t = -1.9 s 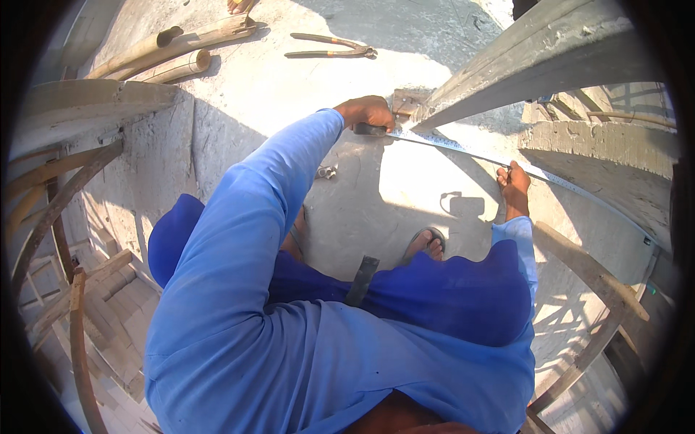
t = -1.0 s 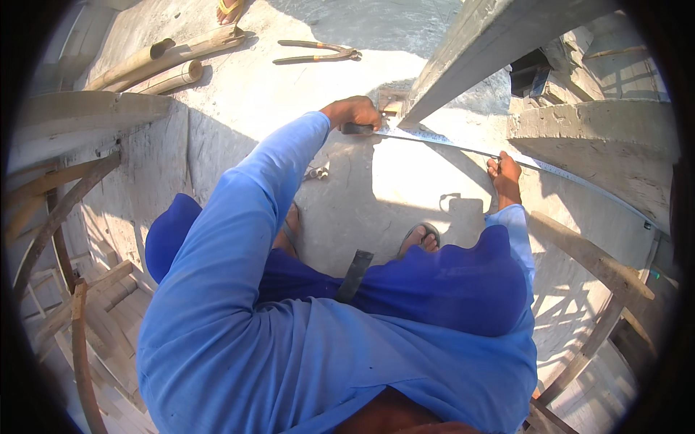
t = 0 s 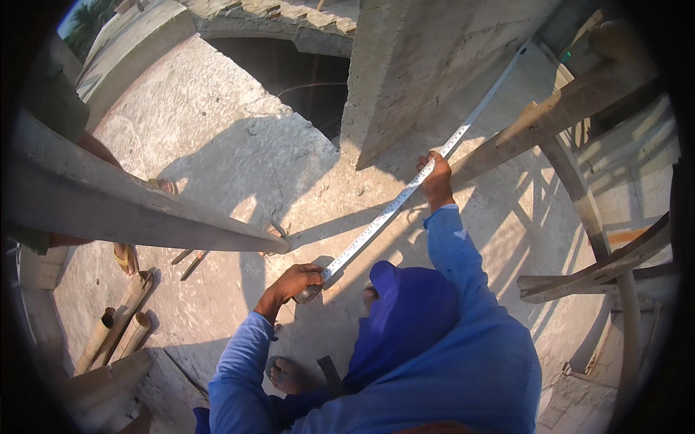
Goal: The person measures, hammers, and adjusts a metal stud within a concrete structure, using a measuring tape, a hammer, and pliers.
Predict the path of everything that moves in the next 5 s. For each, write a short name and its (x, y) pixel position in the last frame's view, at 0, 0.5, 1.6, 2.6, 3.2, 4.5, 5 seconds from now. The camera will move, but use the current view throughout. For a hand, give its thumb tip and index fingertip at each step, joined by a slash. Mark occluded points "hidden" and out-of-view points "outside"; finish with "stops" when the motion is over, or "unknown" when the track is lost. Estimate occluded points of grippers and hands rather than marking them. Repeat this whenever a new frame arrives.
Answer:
orange and black tape measure: (308, 292) (314, 281) (263, 331) (227, 304) (222, 308) stops
long black-handled pincers: (191, 260) (191, 260) (191, 260) (191, 260) (191, 260) (196, 251) (228, 290)
left hand: (323, 280)/(326, 273) (326, 268)/(323, 262) (273, 325)/(266, 305) (224, 309)/(218, 298) (252, 348)/(244, 338) (203, 261)/(194, 245) (228, 308)/(215, 297)
right hand: (436, 152)/(429, 150) (439, 147)/(436, 148) (347, 239)/(337, 246) (329, 237)/(322, 233) (312, 234)/(311, 224) (261, 305)/(258, 299) (241, 273)/(235, 280)

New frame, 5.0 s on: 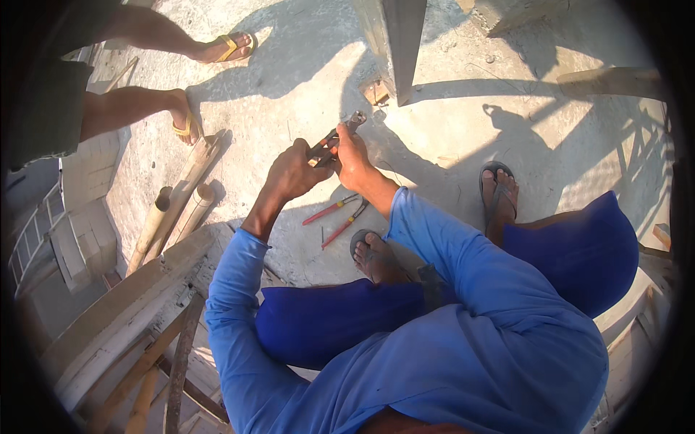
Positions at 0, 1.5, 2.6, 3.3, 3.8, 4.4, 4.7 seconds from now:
long black-handled pincers: (331, 141) (366, 111) (365, 140) (362, 139) (184, 143) (226, 171) (292, 166)
small metal nail: hidden hidden hidden hidden hidden (278, 129) (338, 137)
left hand: (318, 169)/(302, 156) (354, 124)/(345, 127) (374, 161)/(342, 144) (355, 171)/(331, 151) (159, 199)/(161, 167) (205, 233)/(193, 198) (258, 220)/(257, 193)
right hand: (338, 127)/(329, 137) (353, 115)/(343, 116) (349, 125)/(346, 124) (341, 134)/(339, 130) (393, 157)/(393, 151) (552, 149)/(555, 146) (551, 144)/(555, 142)

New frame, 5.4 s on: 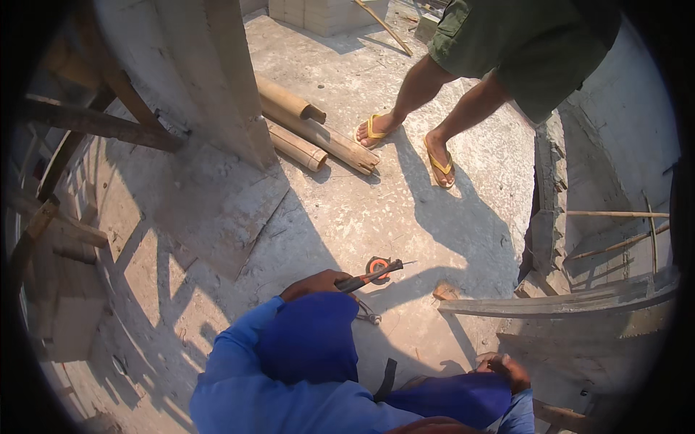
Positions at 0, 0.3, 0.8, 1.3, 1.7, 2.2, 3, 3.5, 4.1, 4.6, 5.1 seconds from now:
long black-handled pincers: (367, 278) (375, 281) (349, 304) (343, 288) (356, 246) stops
small metal nail: (409, 263) (418, 268) hidden hidden hidden (424, 307) (433, 310) (432, 309) hidden hidden hidden
left hand: (349, 299)/(353, 286) (342, 301)/(358, 289) (311, 316)/(332, 318) (319, 311)/(332, 293) (347, 253)/(356, 238) (425, 310)/(419, 306) (435, 311)/(429, 309) (433, 310)/(424, 307) (428, 236)/(424, 232) (398, 250)/(396, 247) (397, 260)/(396, 257)
right hand: (495, 358)/(481, 360) (428, 307)/(427, 287) (386, 297)/(383, 291) (385, 310)/(386, 305) (428, 321)/(430, 322) (422, 312)/(424, 310) (427, 314)/(434, 311) (428, 310)/(431, 310) (428, 309)/(429, 312) (433, 312)/(434, 315) (433, 312)/(435, 315)

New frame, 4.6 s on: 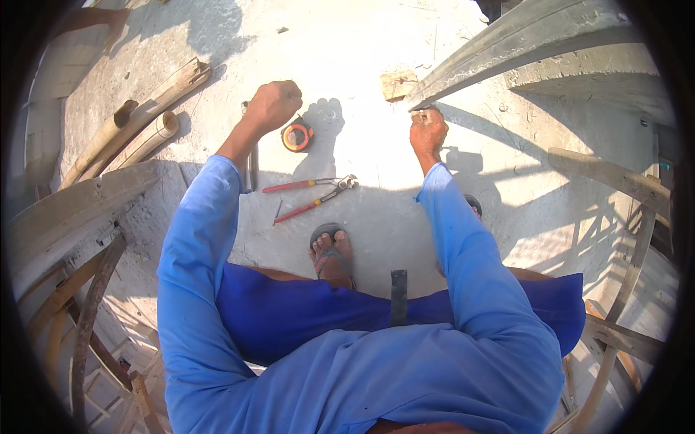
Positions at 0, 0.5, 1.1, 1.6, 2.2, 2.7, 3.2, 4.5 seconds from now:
claw hammer: hidden hidden hidden hidden hidden (308, 112) (382, 114) (378, 114)
left hand: (296, 101)/(296, 98) (309, 108)/(309, 104) (209, 73)/(209, 67) (58, 99)/(47, 97) unknown

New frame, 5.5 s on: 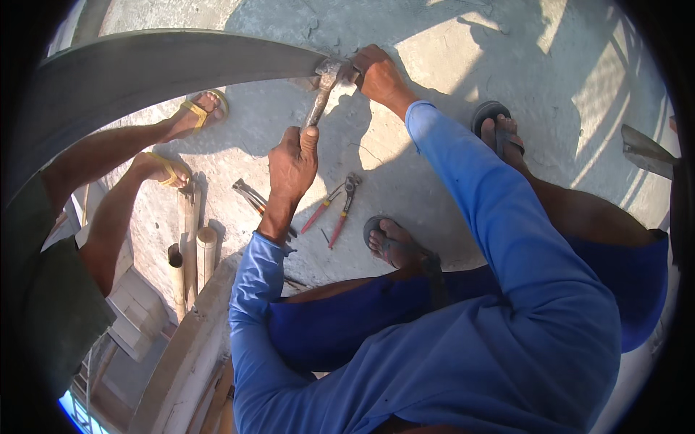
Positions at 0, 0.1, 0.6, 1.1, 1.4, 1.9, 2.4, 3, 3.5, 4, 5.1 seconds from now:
claw hammer: (319, 105) (312, 110) (328, 104) (312, 114) (323, 110) (318, 115) (316, 113) (325, 98) (310, 111) (316, 112) (311, 150)
left hand: (317, 128)/(304, 143) (316, 133)/(304, 146) (321, 121)/(305, 137) (309, 139)/(305, 154) (317, 133)/(306, 148) (320, 134)/(307, 149) (323, 135)/(308, 148) (320, 127)/(309, 142) (318, 138)/(309, 145) (318, 136)/(309, 143) (305, 174)/(310, 187)
right hand: (352, 73)/(352, 66) (350, 73)/(351, 67) (351, 70)/(352, 65) (348, 72)/(355, 68) (351, 70)/(354, 65) (351, 72)/(350, 63) (350, 3)/outside (317, 5)/outside (305, 10)/outside (295, 19)/outside (350, 70)/(351, 64)

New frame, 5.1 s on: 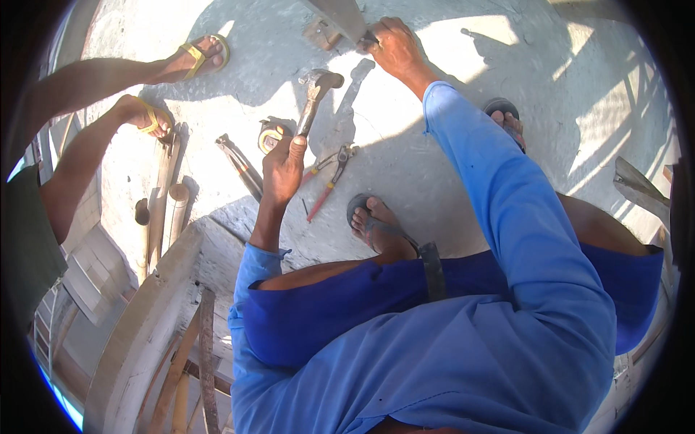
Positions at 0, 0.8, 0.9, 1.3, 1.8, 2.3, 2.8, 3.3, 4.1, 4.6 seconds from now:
claw hammer: (309, 112) (337, 66) (329, 68) (335, 72) (336, 77) (351, 71) (337, 71) (334, 72) (343, 63) (339, 64)
left hand: (300, 135)/(300, 152) (330, 85)/(313, 101) (327, 89)/(314, 101) (335, 92)/(318, 110) (339, 99)/(323, 113) (347, 93)/(328, 109) (338, 93)/(323, 109) stops
right hand: (367, 41)/(370, 35) (375, 41)/(374, 38) (374, 39)/(374, 36) (372, 39)/(375, 37) (379, 42)/(378, 34) outside outside outside outside outside

